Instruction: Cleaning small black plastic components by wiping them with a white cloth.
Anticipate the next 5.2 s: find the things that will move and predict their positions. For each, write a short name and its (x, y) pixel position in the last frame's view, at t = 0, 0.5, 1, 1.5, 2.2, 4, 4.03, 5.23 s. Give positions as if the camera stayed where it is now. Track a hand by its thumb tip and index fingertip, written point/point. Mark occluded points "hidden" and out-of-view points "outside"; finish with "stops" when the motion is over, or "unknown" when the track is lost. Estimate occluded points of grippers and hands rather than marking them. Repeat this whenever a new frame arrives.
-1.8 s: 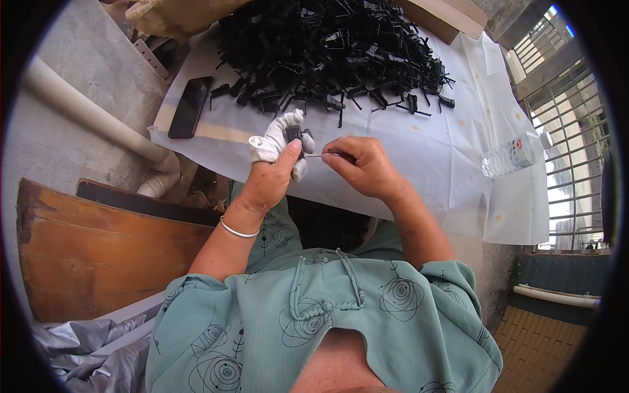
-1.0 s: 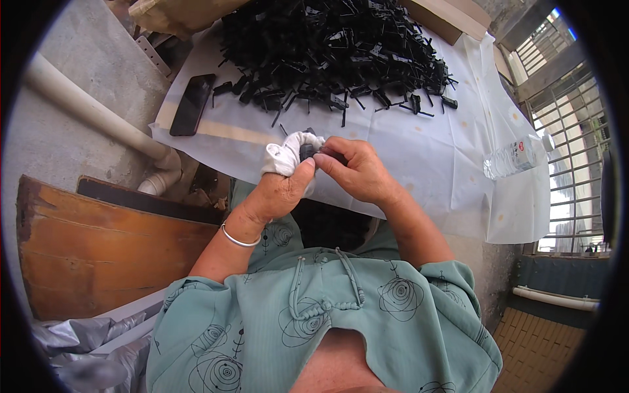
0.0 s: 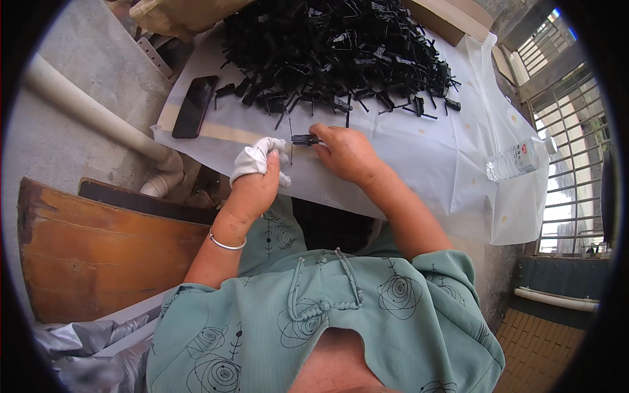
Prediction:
black plastic component: (305, 140) (310, 145) (315, 157) (315, 158) (312, 158) hidden hidden hidden
left hand: (282, 153)/(287, 150) (308, 151)/(310, 139) (314, 163)/(315, 141) (314, 168)/(315, 145) (312, 163)/(319, 146) (319, 164)/(319, 149) (318, 164)/(319, 148) (310, 162)/(316, 145)
right hand: (318, 146)/(314, 130) (312, 156)/(321, 150) (319, 154)/(324, 168) (316, 154)/(324, 170) (325, 162)/(328, 156) (323, 156)/(330, 163) (322, 158)/(329, 166) (313, 158)/(319, 165)

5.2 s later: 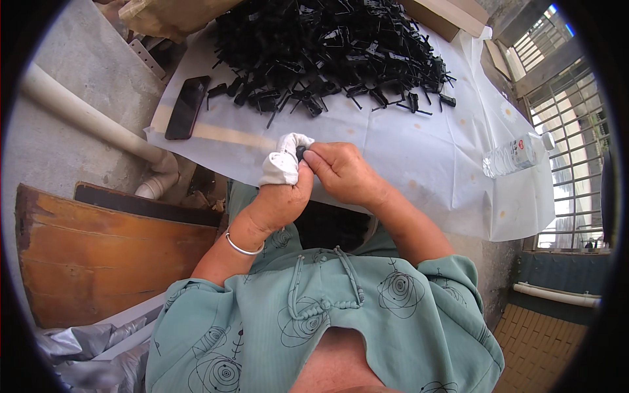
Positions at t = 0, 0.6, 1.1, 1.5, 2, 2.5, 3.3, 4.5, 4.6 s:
black plastic component: hidden hidden (364, 122) (328, 163) (317, 150) (314, 159) (315, 164) hidden hidden
small thin metal blade tool: hidden hidden hidden (344, 152) hidden hidden (339, 159) (359, 147) (358, 147)
left hand: (304, 161)/(310, 143) (305, 165)/(303, 144) (309, 146)/(313, 132) (327, 157)/(331, 147) (317, 158)/(320, 144) (320, 168)/(319, 146) (319, 177)/(329, 154) (307, 154)/(315, 152) (304, 152)/(314, 151)
right hand: (306, 157)/(313, 164) (314, 117)/(326, 105) (360, 126)/(371, 119) (336, 162)/(340, 149) (316, 178)/(323, 171) (321, 160)/(328, 170) (323, 165)/(328, 157) (350, 143)/(356, 143) (349, 146)/(353, 145)

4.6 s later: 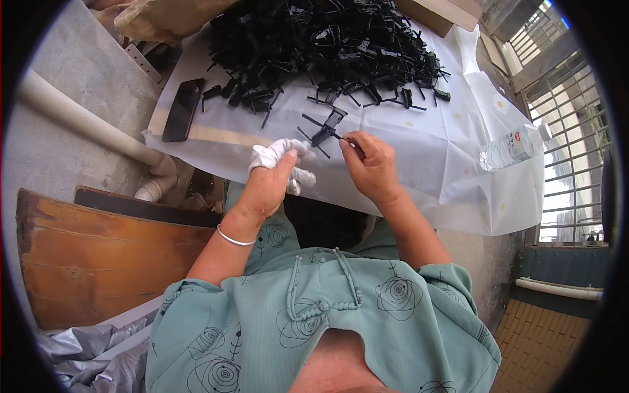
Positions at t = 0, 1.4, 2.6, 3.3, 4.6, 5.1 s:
black plastic component: (335, 118) (309, 166) (308, 166) (305, 180) hidden hidden
black plastic component: (321, 137) (321, 137) (321, 137) (321, 137) (310, 163) (293, 149)
small thin metal blade tool: (352, 144) hidden (332, 169) hidden hidden (324, 168)
left hand: (297, 150)/(308, 149) (311, 175)/(310, 155) (305, 172)/(315, 151) (307, 182)/(305, 158) (308, 168)/(311, 148) (299, 155)/(298, 133)
right hand: (343, 143)/(347, 142) (313, 165)/(322, 178) (318, 171)/(321, 168) (312, 173)/(321, 177) (312, 159)/(312, 174) (320, 169)/(323, 168)

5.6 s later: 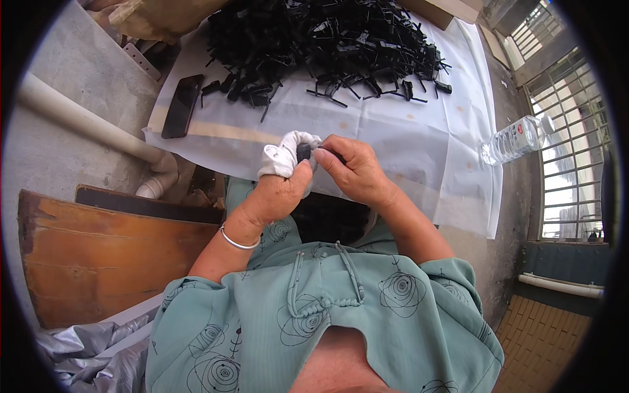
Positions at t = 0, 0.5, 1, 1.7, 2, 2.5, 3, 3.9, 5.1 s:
black plastic component: hidden hidden hidden (345, 137) (348, 139) (351, 138) (352, 153) (339, 154) (334, 155)
black plastic component: hidden hidden hidden (382, 117) (366, 129) stops
small thin metal blade tool: (330, 153) (343, 142) (355, 131) hidden hidden hidden hidden hidden hidden
left hand: (306, 165)/(314, 148) (308, 162)/(312, 145) (287, 137)/(278, 111) (333, 112)/(334, 89) (318, 95)/(322, 82) (351, 137)/(353, 121) (354, 156)/(353, 140) (340, 163)/(344, 143) (332, 164)/(333, 145)
right hand: (317, 153)/(321, 157) (307, 157)/(312, 165) (342, 137)/(349, 143) (383, 134)/(389, 135) (379, 130)/(382, 127) (354, 163)/(365, 155) (361, 136)/(367, 142) (340, 151)/(337, 172) (343, 157)/(338, 179)

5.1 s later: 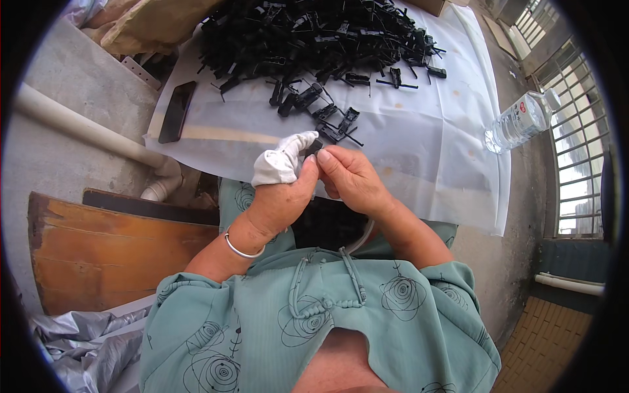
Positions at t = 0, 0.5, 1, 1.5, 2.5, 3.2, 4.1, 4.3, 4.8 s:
black plastic component: (313, 149) (319, 152) (318, 154) (317, 161) (315, 169) hidden hidden hidden hidden
black plastic component: (327, 133) (327, 133) (327, 133) (327, 133) (327, 133) (318, 134) (323, 160) (323, 157) (300, 141)
small thin metal blade tool: hidden hidden hidden (348, 160) (372, 130) (334, 166) hidden hidden (339, 158)
left hand: (311, 159)/(313, 139) (318, 164)/(319, 143) (320, 162)/(319, 142) (317, 162)/(326, 142) (325, 179)/(330, 154) (307, 146)/(294, 126) (324, 169)/(325, 145) (321, 166)/(323, 144) (307, 149)/(311, 129)
right hand: (319, 150)/(318, 174) (327, 153)/(325, 177) (326, 150)/(322, 165) (329, 168)/(330, 155) (358, 142)/(365, 147) (340, 167)/(343, 162) (328, 160)/(330, 173) (322, 157)/(319, 171) (337, 163)/(337, 157)

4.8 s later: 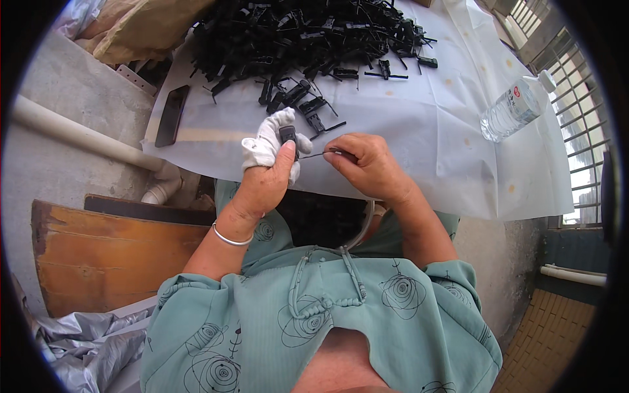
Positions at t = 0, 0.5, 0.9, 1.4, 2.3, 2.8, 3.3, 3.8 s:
black plastic component: (288, 137) (300, 151) (302, 155) hidden hidden hidden hidden hidden
black plastic component: (316, 122) (316, 122) (316, 122) (304, 124) (307, 150) (293, 137) (298, 147) (294, 150)
small thin metal blade tool: (329, 152) (331, 147) (332, 143) (334, 138) (331, 143) (329, 146) (327, 146) hidden
left hand: (296, 144)/(300, 125) (307, 160)/(315, 145) (307, 166)/(310, 147) (277, 141)/(287, 135) (309, 157)/(309, 134) (301, 147)/(297, 127) (306, 158)/(313, 143) (298, 161)/(305, 144)
right hand: (328, 157)/(328, 151) (318, 152)/(324, 158) (308, 158)/(316, 166) (329, 141)/(328, 134) (314, 149)/(316, 161) (319, 153)/(323, 155) (314, 149)/(320, 154) (303, 150)/(308, 170)

